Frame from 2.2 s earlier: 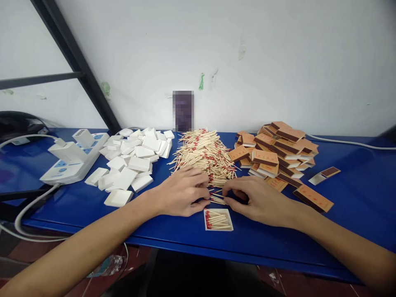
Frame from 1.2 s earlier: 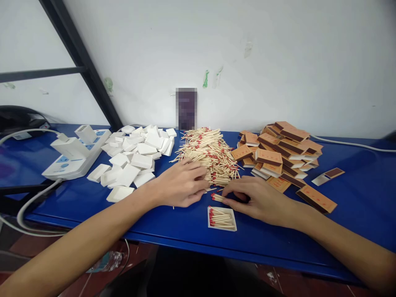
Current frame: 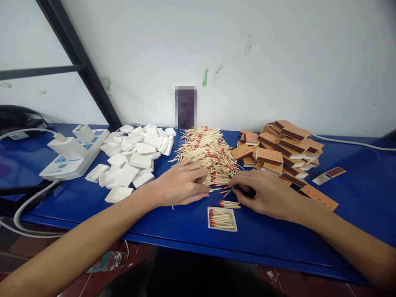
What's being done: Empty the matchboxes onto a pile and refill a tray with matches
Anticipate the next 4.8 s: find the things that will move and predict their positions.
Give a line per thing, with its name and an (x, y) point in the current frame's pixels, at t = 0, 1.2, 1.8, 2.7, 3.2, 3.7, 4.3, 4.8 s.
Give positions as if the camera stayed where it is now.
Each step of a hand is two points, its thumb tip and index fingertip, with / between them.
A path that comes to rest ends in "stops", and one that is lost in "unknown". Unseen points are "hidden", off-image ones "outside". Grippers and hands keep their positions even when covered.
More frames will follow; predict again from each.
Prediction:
bunch of red-tipped matches: (230, 204) (230, 204) (230, 204) (230, 204) (226, 199) (228, 199) (225, 198) (223, 196)
left hand: (209, 194)/(204, 191) (216, 195)/(214, 193) (208, 197)/(211, 193) (223, 193)/(220, 191) (218, 231)/(212, 210) (218, 231)/(214, 217) (211, 213)/(217, 203) (215, 232)/(220, 215)
right hand: (237, 190)/(232, 192) (231, 192)/(229, 196) (236, 191)/(235, 194) (235, 191)/(228, 190) (232, 202)/(226, 198) (233, 200)/(230, 199) (227, 198)/(223, 199) (227, 197)/(222, 202)

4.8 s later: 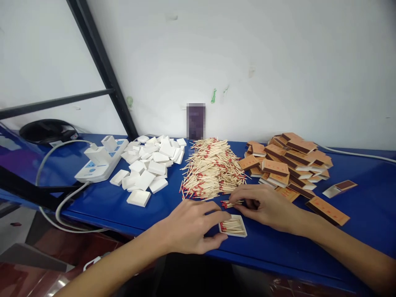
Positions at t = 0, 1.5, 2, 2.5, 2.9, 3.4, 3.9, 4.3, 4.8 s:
white matchbox tray: (232, 225) (230, 220) (228, 224) (230, 223) (231, 224) (229, 220) (226, 220) stops
bunch of red-tipped matches: (232, 204) (231, 217) hidden hidden hidden hidden hidden hidden hidden
left hand: (225, 235)/(229, 220) (226, 233)/(218, 215) (222, 236)/(234, 223) (223, 233)/(231, 230) (224, 233)/(226, 231) (218, 228)/(245, 231) (219, 230)/(238, 231) (222, 230)/(233, 228) (221, 232)/(223, 230)
right hand: (236, 203)/(231, 208) (234, 218)/(229, 221) (242, 204)/(236, 207) (241, 206)/(236, 208) (239, 203)/(235, 206) (239, 203)/(234, 206) (241, 205)/(235, 206) stops

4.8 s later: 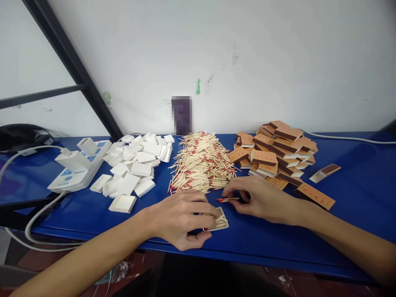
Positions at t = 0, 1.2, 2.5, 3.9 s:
left hand: (211, 233)/(212, 231) (210, 230)/(217, 228) (213, 234)/(219, 225) (209, 231)/(215, 217)
right hand: (233, 199)/(225, 201) (237, 201)/(225, 200) (235, 201)/(236, 204) (234, 202)/(227, 198)

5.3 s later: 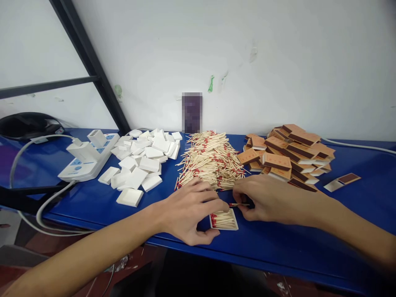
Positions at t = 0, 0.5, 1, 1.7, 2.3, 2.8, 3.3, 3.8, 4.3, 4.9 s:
small bunch of red-tipped matches: (238, 205) (226, 208) (222, 216) hidden hidden hidden hidden hidden hidden hidden
left hand: (218, 231)/(224, 213) (218, 230)/(217, 210) (219, 233)/(214, 212) (216, 236)/(218, 216) (203, 198)/(205, 197) stops
right hand: (249, 208)/(245, 208) (244, 219)/(243, 223) (233, 220)/(231, 226) (234, 195)/(225, 192) (234, 193)/(225, 192) (235, 194)/(229, 198) (235, 193)/(232, 196) (239, 195)/(238, 198) (239, 193)/(237, 195) (239, 194)/(233, 193)

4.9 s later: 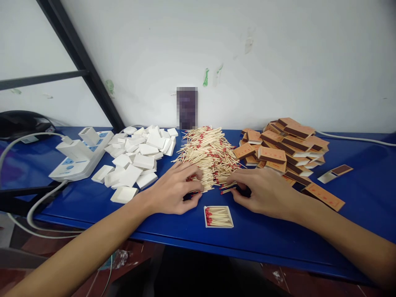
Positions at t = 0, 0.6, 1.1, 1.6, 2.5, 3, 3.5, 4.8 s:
few red-tipped matches: (228, 188) (226, 194) (232, 199) (226, 203) (222, 205) (224, 205) hidden hidden
left hand: (201, 192)/(201, 194) (203, 197)/(204, 195) (215, 233)/(223, 209) (214, 222)/(209, 206) (215, 224)/(219, 212) (216, 223)/(221, 208) (217, 223)/(216, 208) (210, 217)/(230, 207)
right hand: (235, 189)/(229, 188) (229, 194)/(229, 196) (235, 201)/(228, 204) (231, 201)/(225, 205) (238, 218)/(232, 207) (224, 212)/(229, 209) (223, 204)/(227, 207) (326, 207)/(328, 196)

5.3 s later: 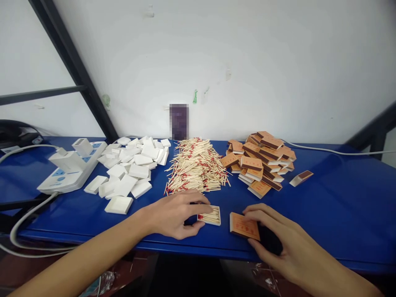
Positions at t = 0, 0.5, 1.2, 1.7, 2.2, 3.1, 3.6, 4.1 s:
orange matchbox sleeve: (244, 226) (228, 222) (214, 220) (269, 191) (313, 158) stops
matchbox with white end: (301, 178) (301, 178) (301, 178) (301, 178) (301, 178) (301, 178) (275, 189) (242, 203)
left hand: (202, 223)/(218, 214) (206, 225)/(216, 214) (209, 237)/(217, 211) (212, 233)/(215, 210) (208, 222)/(210, 221) (183, 183)/(198, 181) (158, 205)/(170, 203) (144, 178)/(146, 168)
right hand: (250, 235)/(241, 222) (236, 232)/(232, 217) (224, 229)/(216, 219) (277, 202)/(273, 185) (307, 156)/(299, 157) (310, 176)/(298, 172) unknown

